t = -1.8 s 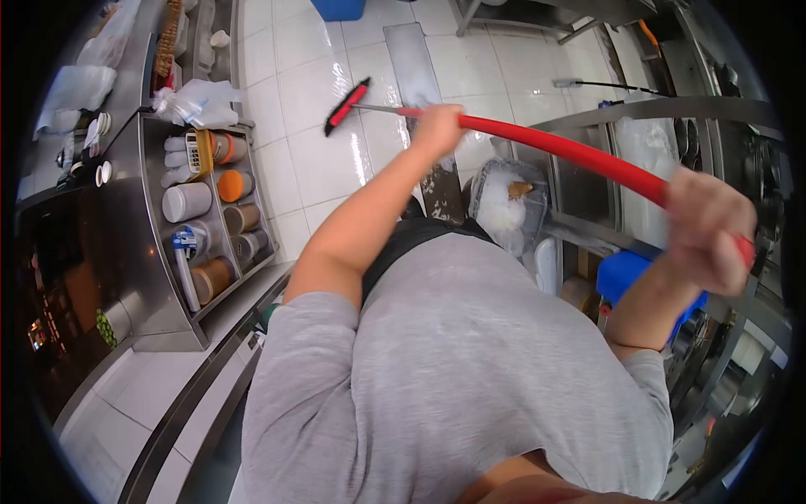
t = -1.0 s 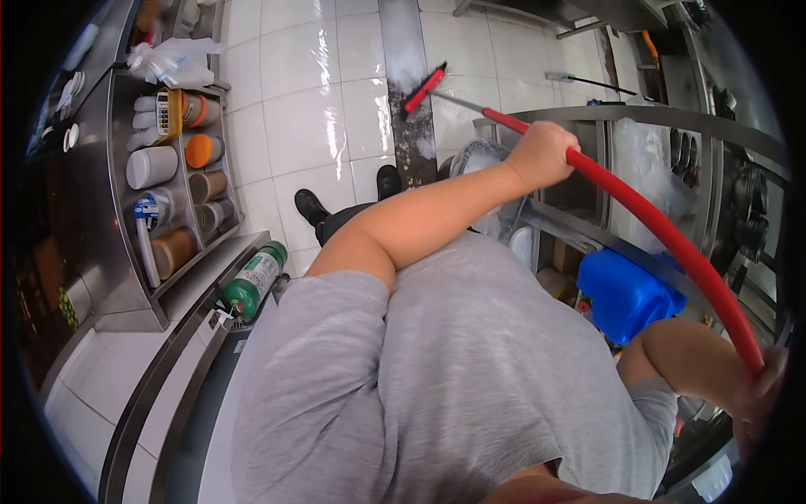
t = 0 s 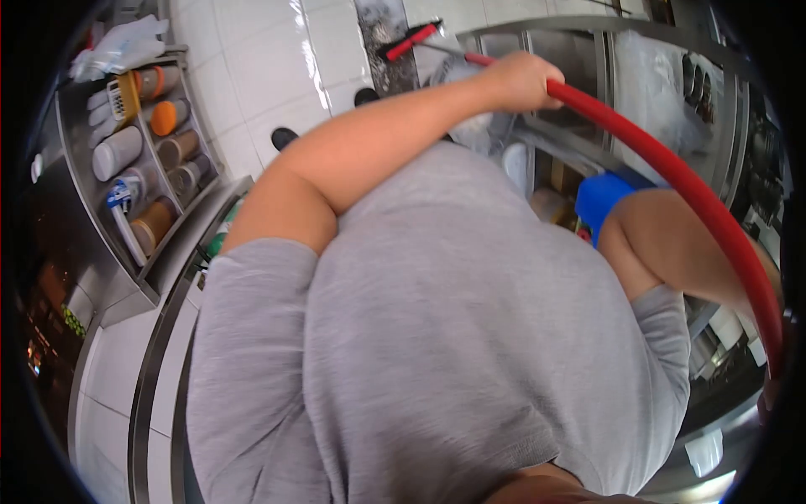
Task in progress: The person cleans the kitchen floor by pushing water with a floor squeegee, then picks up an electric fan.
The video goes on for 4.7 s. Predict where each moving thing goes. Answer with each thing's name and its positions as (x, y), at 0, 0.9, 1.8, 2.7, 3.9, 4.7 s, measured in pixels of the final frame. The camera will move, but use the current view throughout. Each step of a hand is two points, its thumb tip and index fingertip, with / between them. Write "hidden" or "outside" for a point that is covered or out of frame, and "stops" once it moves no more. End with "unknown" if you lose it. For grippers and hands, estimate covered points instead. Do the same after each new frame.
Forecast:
red long-handled floor squeegee broom: (573, 97) (518, 20) outside outside outside outside
left hand: (555, 112)/(550, 101) outside outside outside outside outside

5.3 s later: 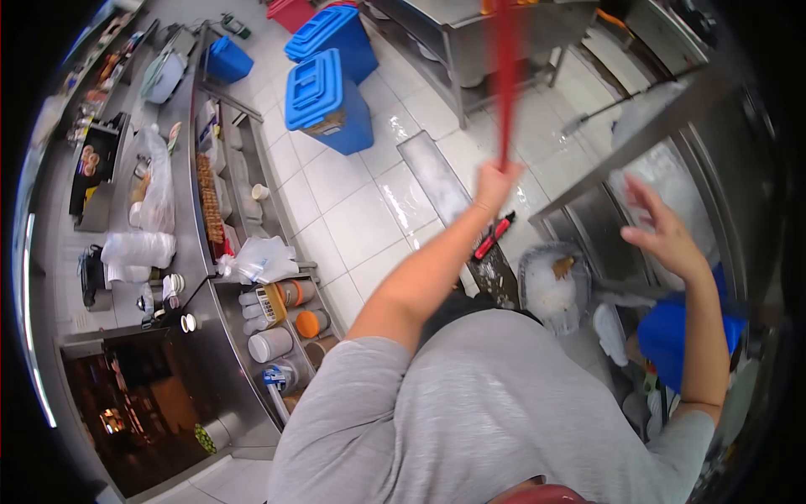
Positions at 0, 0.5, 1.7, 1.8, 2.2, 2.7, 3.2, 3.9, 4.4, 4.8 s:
red long-handled floor squeegee broom: (505, 145) (371, 119) (291, 73) (302, 78) (329, 67) (336, 54) (337, 48) (337, 40) (340, 40) (343, 29)
left hand: (521, 166)/(512, 179) (374, 90)/(367, 82) (298, 65)/(310, 68) (308, 68)/(319, 71) (334, 57)/(350, 58) (342, 46)/(356, 47) (346, 39)/(361, 40) (347, 32)/(360, 34) (352, 32)/(365, 34) (353, 24)/(366, 25)
right hand: (631, 223)/(628, 183) outside (419, 19)/(411, 11) (417, 19)/(410, 13) (418, 15)/(414, 13) (418, 13)/(414, 11) (419, 9)/(415, 8) stops

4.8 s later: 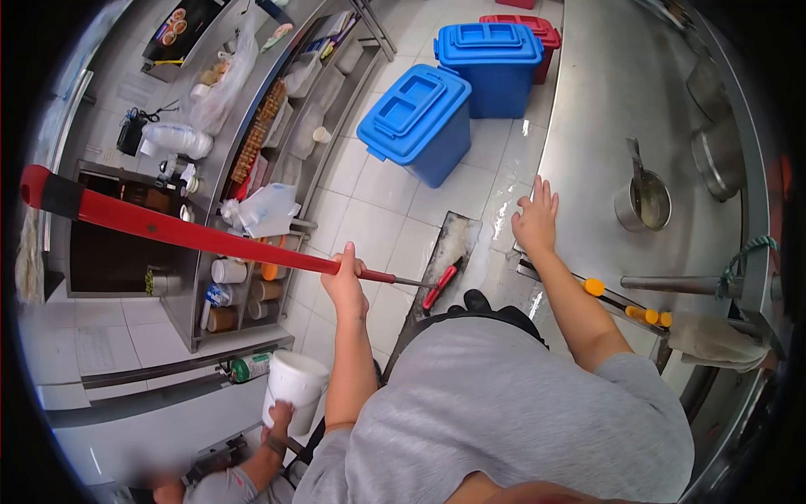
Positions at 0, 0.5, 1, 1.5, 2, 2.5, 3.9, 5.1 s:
red long-handled floor squeegee broom: (315, 265) (317, 260) (316, 263) (316, 254) (422, 195) (229, 263) (241, 220) (263, 125)
left hand: (348, 244)/(349, 270) (355, 241)/(354, 267) (354, 243)/(354, 269) (351, 236)/(349, 260) (417, 206)/(413, 211) (264, 253)/(266, 262) (291, 210)/(286, 208) (297, 151)/(292, 156)
right hand: (521, 215)/(523, 205) (522, 214)/(524, 207) (521, 215)/(524, 207) (521, 214)/(524, 207) (362, 92)/(333, 76) (179, 230)/(178, 220) (187, 241)/(189, 242) (219, 85)/(230, 77)

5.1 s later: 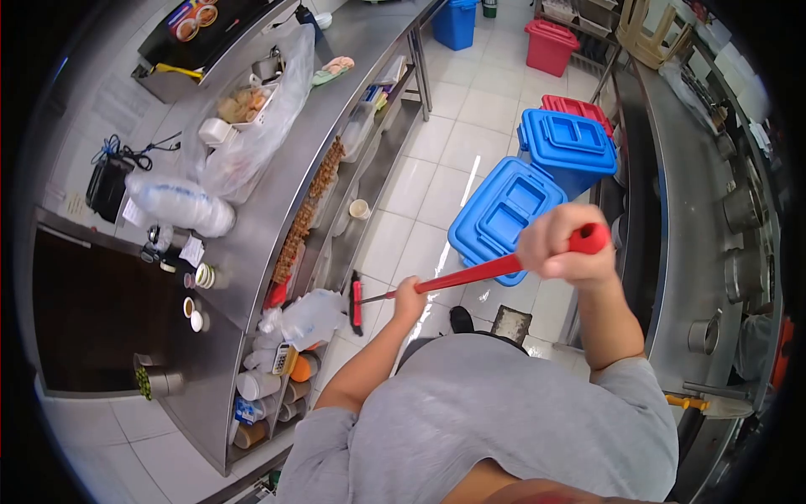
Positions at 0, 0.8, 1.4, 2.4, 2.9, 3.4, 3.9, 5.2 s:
red long-handled floor squeegee broom: (447, 281) (423, 80) (459, 5) outside (537, 1) outside outside outside
left hand: (427, 286)/(419, 291) (457, 121)/(450, 114) (389, 72)/(387, 62) (435, 20)/(435, 16) (441, 6)/(438, 5) (441, 3)/(438, 3) (438, 7)/(436, 8) outside
right hand: (546, 275)/(568, 262) outside outside outside outside outside outside outside

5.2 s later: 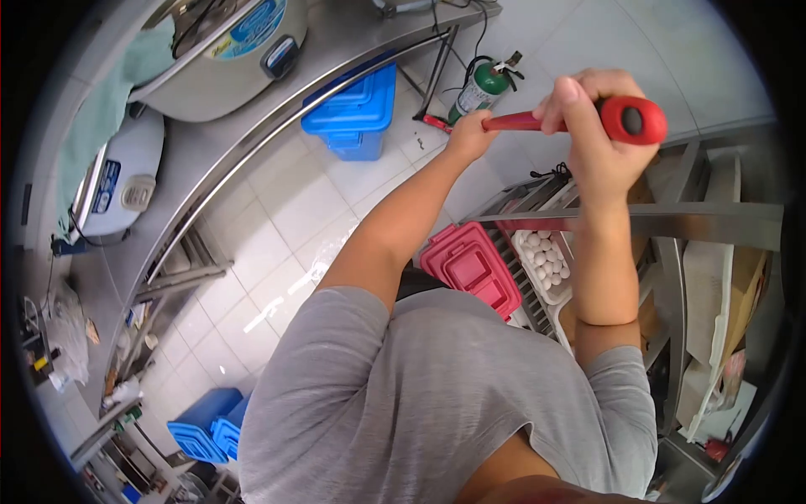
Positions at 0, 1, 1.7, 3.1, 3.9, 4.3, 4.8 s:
red long-handled floor squeegee broom: (504, 122) (296, 359) (381, 343) (332, 396) (241, 405) (259, 242) (258, 117)
left hand: (502, 128)/(490, 128) (316, 328)/(313, 327) (449, 280)/(440, 271) (399, 323)/(392, 315) (259, 349)/(259, 354) (286, 196)/(278, 195) (310, 113)/(303, 125)
right hand: (553, 89)/(573, 97) (315, 387)/(318, 387) outside outside outside (269, 332)/(262, 312) unknown

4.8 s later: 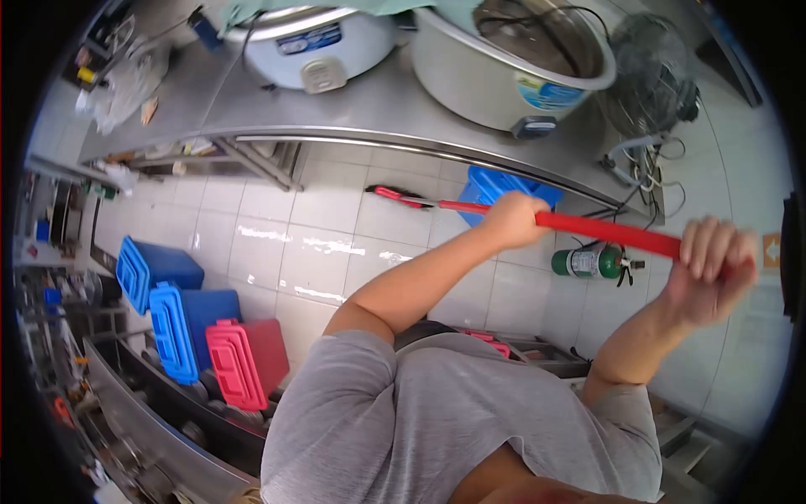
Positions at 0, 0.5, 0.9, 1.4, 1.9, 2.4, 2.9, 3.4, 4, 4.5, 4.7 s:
red long-handled floor squeegee broom: (560, 223) (520, 209) (514, 254) (388, 313) (200, 297) (174, 302) (168, 199) (161, 237) (168, 241) (217, 318) (331, 402)
left hand: (550, 225)/(535, 223) (517, 197)/(503, 199) (515, 250)/(497, 256) (459, 314)/(453, 308) (255, 279)/(251, 278) (242, 275)/(239, 276) (197, 193)/(193, 200) (212, 254)/(206, 254) (204, 236)/(206, 239) (249, 309)/(251, 310) (359, 391)/(362, 398)
right hand: (749, 274)/(726, 266) (557, 282)/(578, 273) (695, 336)/(679, 326) (271, 475)/(297, 461) (98, 345)/(111, 347) (54, 364)/(56, 340) (149, 184)/(144, 178) (111, 147)/(120, 141) (90, 150)/(95, 144) (93, 176)/(105, 179) (262, 370)/(265, 368)

